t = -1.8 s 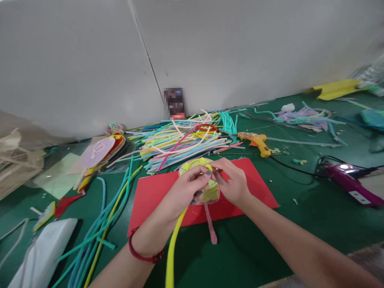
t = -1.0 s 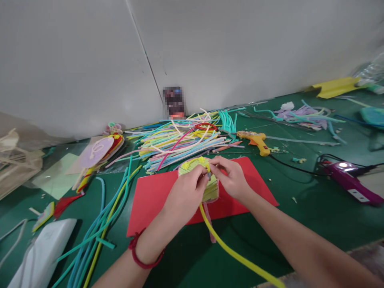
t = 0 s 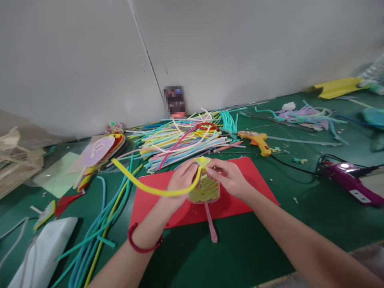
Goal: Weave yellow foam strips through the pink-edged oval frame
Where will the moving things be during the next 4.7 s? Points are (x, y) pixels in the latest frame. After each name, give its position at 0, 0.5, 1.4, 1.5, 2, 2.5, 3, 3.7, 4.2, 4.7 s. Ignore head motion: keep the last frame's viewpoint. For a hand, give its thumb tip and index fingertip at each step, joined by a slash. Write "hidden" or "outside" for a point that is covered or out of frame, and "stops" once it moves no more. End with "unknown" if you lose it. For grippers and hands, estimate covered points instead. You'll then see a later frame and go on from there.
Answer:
long yellow pipe cleaner strip: (165, 194) (203, 203) (235, 226) (243, 225) (227, 212) (216, 212) (210, 213) (216, 215) (220, 220) (220, 214)

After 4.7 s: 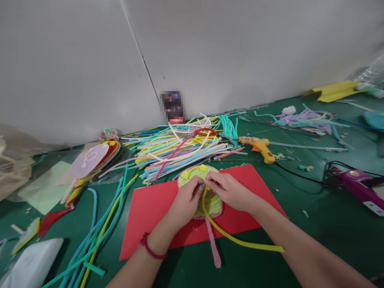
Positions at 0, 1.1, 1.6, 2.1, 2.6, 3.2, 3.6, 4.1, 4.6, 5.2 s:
long yellow pipe cleaner strip: (224, 234) (208, 233) (183, 210) (169, 176) (172, 168) (173, 207) (169, 207) (172, 211) (190, 240) (225, 239)
left hand: (202, 185)/(204, 191) (206, 184)/(202, 186) (194, 174)/(197, 176) (191, 172)/(193, 170) (192, 173)/(195, 167) (193, 180)/(196, 176) (199, 182)/(199, 179) (204, 178)/(203, 186) (203, 181)/(200, 193) (202, 182)/(205, 190)
right hand: (205, 182)/(209, 190) (205, 175)/(210, 184) (211, 169)/(212, 175) (209, 174)/(208, 176) (206, 182)/(203, 183) (211, 179)/(203, 178) (211, 178)/(202, 177) (208, 179)/(200, 179) (207, 178)/(203, 180) (205, 181)/(204, 187)

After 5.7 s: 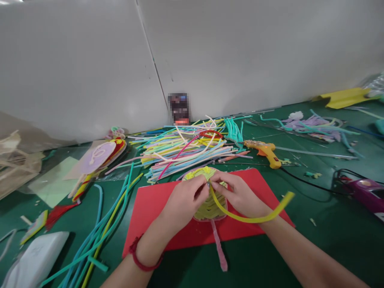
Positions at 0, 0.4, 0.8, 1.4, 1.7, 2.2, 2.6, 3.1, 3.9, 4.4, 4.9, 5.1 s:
long yellow pipe cleaner strip: (245, 220) (251, 219) (250, 217) (253, 209) (253, 218) (240, 167) (224, 149) (233, 153) (236, 150) (232, 151) (228, 152) (229, 151)
left hand: (207, 186)/(201, 196) (206, 182)/(203, 194) (207, 185)/(202, 195) (206, 181)/(204, 193) (208, 183)/(204, 195) (203, 175)/(202, 188) (205, 177)/(205, 188) (205, 178)/(203, 190) (207, 179)/(208, 191) (204, 181)/(204, 191) stops
right hand: (212, 184)/(210, 190) (212, 183)/(209, 188) (211, 182)/(209, 188) (211, 185)/(211, 188) (210, 192)/(210, 192) (208, 186)/(208, 179) (212, 177)/(210, 178) (209, 183)/(205, 186) (208, 182)/(211, 190) (207, 182)/(208, 188) (205, 183)/(209, 192) (206, 184)/(208, 192)

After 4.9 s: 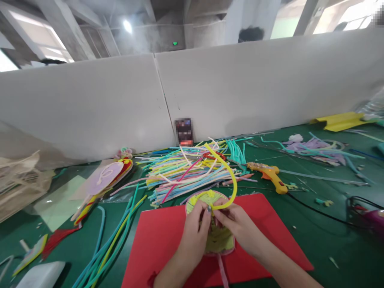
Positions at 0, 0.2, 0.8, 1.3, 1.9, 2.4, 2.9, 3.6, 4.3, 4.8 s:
long yellow pipe cleaner strip: (233, 177) (233, 176) (234, 176) (228, 174) (228, 180) (262, 224) (262, 229) (256, 237) (262, 253) (266, 261)
left hand: (209, 208)/(210, 220) (209, 208)/(210, 221) (209, 213)/(206, 225) (208, 208)/(211, 223) (208, 211)/(208, 224) (210, 213)/(211, 225) (210, 214)/(213, 226) (213, 216)/(214, 231) (212, 215)/(212, 229) (214, 217)/(214, 232)

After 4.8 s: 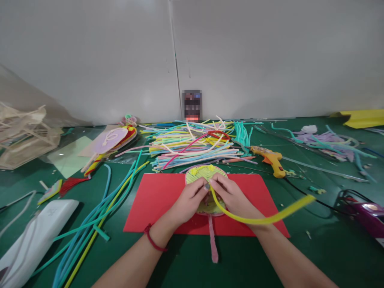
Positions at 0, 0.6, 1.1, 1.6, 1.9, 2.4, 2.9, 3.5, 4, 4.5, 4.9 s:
long yellow pipe cleaner strip: (250, 222) (247, 225) (249, 223) (240, 226) (229, 229) (207, 221) (205, 217) (205, 223) (196, 245) (194, 238) (189, 242)
right hand: (210, 181)/(214, 191) (210, 182)/(212, 192) (210, 178)/(213, 188) (211, 180)/(213, 185) (215, 174)/(217, 179) (212, 178)/(213, 181) (214, 175)/(215, 176) (211, 178)/(216, 187) (210, 182)/(220, 196) (215, 178)/(212, 180) (215, 184)/(213, 185)

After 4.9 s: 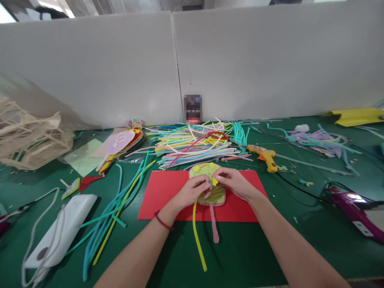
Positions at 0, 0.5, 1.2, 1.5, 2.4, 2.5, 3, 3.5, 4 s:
long yellow pipe cleaner strip: (194, 226) (190, 226) (187, 225) (188, 222) (190, 222) (192, 224) (201, 219) (203, 218) (201, 226)

